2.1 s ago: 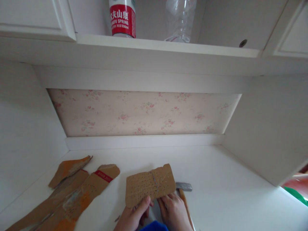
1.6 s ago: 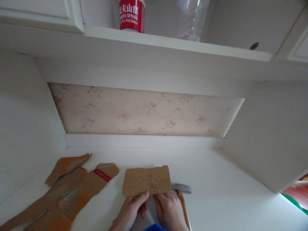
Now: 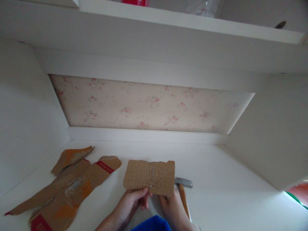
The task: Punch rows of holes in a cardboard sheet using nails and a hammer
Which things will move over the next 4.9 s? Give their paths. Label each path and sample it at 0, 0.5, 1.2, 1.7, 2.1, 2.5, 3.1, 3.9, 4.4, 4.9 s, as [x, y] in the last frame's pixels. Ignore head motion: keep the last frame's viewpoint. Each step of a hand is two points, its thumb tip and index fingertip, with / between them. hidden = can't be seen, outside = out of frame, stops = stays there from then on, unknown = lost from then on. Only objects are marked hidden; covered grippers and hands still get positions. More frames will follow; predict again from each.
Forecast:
perforated cardboard sheet: [150, 178] [148, 176] [149, 178] [150, 178] [146, 174] [130, 167] [136, 169] [150, 180] [154, 185] [154, 185]
bunch of metal nails: hidden hidden hidden hidden hidden [159, 179] [155, 184] hidden hidden hidden
left hand: [147, 186]/[151, 198] [147, 186]/[150, 196] [153, 190]/[151, 202] [155, 190]/[151, 207] [151, 186]/[147, 198] [139, 176]/[137, 177] [143, 179]/[142, 180] [148, 188]/[148, 192] [151, 192]/[153, 201] [151, 191]/[153, 205]
right hand: [159, 189]/[153, 192] [157, 188]/[152, 194] [156, 186]/[155, 186] [156, 191]/[153, 195] [157, 191]/[155, 193] [162, 179]/[160, 181] [159, 186]/[153, 189] [157, 194]/[151, 188] [155, 191]/[151, 191] [158, 197]/[154, 199]

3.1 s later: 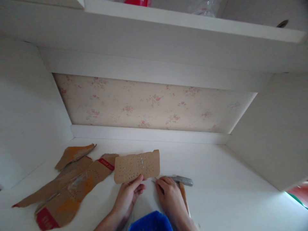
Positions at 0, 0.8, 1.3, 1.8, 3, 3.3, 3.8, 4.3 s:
perforated cardboard sheet: [137, 166] [150, 177] [155, 182] [155, 182] [155, 183] [155, 184] [155, 184] [154, 181]
left hand: [144, 176]/[142, 177] [148, 185]/[149, 188] [152, 189]/[153, 198] [152, 188]/[153, 201] [150, 187]/[152, 205] [149, 186]/[151, 205] [150, 186]/[151, 207] [150, 185]/[151, 202]
right hand: [159, 184]/[153, 186] [157, 190]/[151, 185] [155, 187]/[151, 188] [158, 194]/[154, 196] [158, 187]/[155, 191] [161, 189]/[157, 194] [159, 191]/[156, 197] [159, 190]/[154, 190]

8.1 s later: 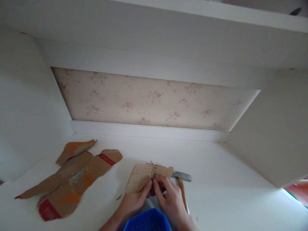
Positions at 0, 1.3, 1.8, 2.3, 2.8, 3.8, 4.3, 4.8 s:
perforated cardboard sheet: hidden [137, 167] [142, 171] [150, 180] [151, 182] [152, 185] [143, 170] [145, 175]
right hand: [155, 184]/[154, 186] [159, 179]/[155, 182] [162, 183]/[154, 177] [151, 189]/[150, 181] [155, 182]/[155, 179] [157, 184]/[153, 187] [163, 173]/[160, 168] [158, 176]/[159, 174]

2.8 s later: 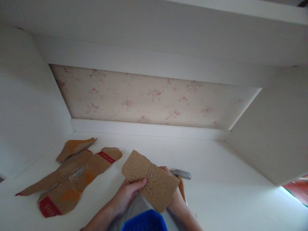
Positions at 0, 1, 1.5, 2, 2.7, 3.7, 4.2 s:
perforated cardboard sheet: [150, 180] [151, 183] [143, 168] [144, 173] [147, 177] [127, 162] [127, 162]
left hand: [147, 179]/[150, 174] [148, 180]/[150, 174] [142, 171]/[144, 169] [147, 175]/[148, 172] [148, 180]/[147, 176] [131, 161]/[122, 156] [130, 162]/[125, 158]
right hand: [155, 180]/[155, 176] [157, 181]/[153, 185] [163, 171]/[160, 166] [157, 174]/[158, 171] [157, 176]/[158, 175] [159, 173]/[157, 174] [156, 181]/[153, 185]

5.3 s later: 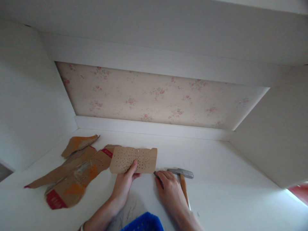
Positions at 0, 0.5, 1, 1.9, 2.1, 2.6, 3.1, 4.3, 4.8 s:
perforated cardboard sheet: [134, 160] [148, 172] [155, 180] [155, 181] [154, 180] [154, 179] [141, 165] [152, 175] [151, 176]
bunch of metal nails: [155, 174] hidden hidden hidden hidden hidden [161, 180] hidden hidden
left hand: [137, 162]/[134, 158] [146, 172]/[149, 169] [149, 176]/[153, 174] [151, 178]/[152, 177] [150, 177]/[152, 175] [151, 176]/[152, 175] [143, 167]/[142, 162] [151, 179]/[154, 178] [151, 178]/[154, 174]
right hand: [158, 178]/[154, 176] [158, 182]/[154, 177] [156, 179]/[155, 167] [156, 184]/[155, 169] [156, 182]/[157, 166] [157, 182]/[159, 167] [166, 170]/[167, 170] [163, 179]/[160, 178] [162, 179]/[162, 176]

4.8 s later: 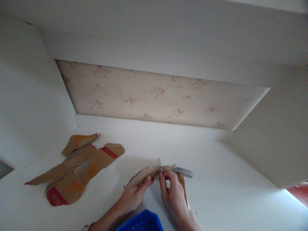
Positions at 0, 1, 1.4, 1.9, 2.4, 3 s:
perforated cardboard sheet: [150, 174] [133, 158] stops
bunch of metal nails: hidden [153, 175] [153, 174] [157, 171] stops
left hand: [150, 176]/[154, 173] [132, 158]/[127, 151] [132, 158]/[129, 152] [133, 159]/[132, 153] [133, 160]/[132, 153] [128, 159]/[131, 153]
right hand: [161, 177]/[161, 175] [157, 175]/[157, 181] [150, 184]/[146, 184] [157, 177]/[156, 181] [158, 177]/[156, 181] [159, 174]/[154, 176]

